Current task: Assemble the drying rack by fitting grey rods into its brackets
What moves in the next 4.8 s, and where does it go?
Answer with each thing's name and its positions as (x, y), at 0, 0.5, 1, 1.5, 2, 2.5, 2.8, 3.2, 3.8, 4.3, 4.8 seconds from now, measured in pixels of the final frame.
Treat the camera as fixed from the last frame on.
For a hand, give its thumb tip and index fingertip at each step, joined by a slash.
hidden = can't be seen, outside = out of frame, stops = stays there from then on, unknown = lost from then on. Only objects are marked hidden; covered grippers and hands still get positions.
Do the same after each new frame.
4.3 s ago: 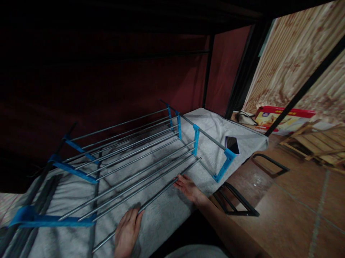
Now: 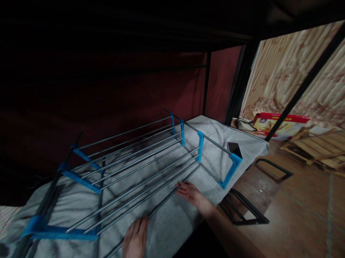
grey metal rod: (165, 200) (162, 203) (161, 204) (162, 202) (161, 205) (161, 207) (162, 207) stops
left hand: (140, 231)/(147, 219) (147, 225)/(148, 217) (146, 225)/(147, 216) (144, 225)/(147, 216) (146, 224)/(149, 218) (149, 225)/(150, 219) (147, 225)/(150, 222) (149, 224)/(151, 216) (146, 226)/(150, 216) stops

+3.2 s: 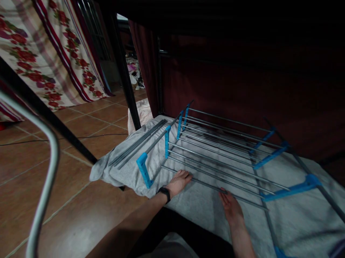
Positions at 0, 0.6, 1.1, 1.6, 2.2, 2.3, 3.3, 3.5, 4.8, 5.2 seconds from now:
right hand: (228, 193)/(227, 193) (228, 193)/(228, 194) (228, 193)/(227, 194) (228, 192)/(227, 193) (228, 193)/(227, 194) (228, 192)/(227, 193) (236, 193)/(233, 190) stops

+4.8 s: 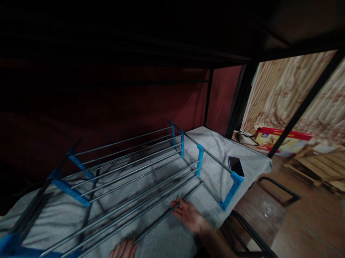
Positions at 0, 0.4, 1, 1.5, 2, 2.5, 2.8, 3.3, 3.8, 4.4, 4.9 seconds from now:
grey metal rod: (158, 220) (158, 220) (155, 226) (155, 224) (154, 225) (156, 227) (156, 227) (157, 228) (158, 229) (160, 232) (160, 232)
right hand: (182, 202)/(179, 202) (181, 203)/(179, 203) (183, 205)/(179, 203) (182, 204)/(179, 203) (182, 204)/(179, 203) (183, 205)/(179, 203) (183, 205)/(179, 204) (185, 204)/(181, 205) (186, 203)/(186, 203) (187, 202)/(191, 207) (187, 205)/(186, 203)

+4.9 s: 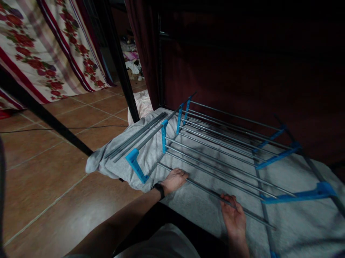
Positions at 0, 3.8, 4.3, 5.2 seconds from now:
grey metal rod: (202, 187) (210, 185) (207, 183) (204, 184)

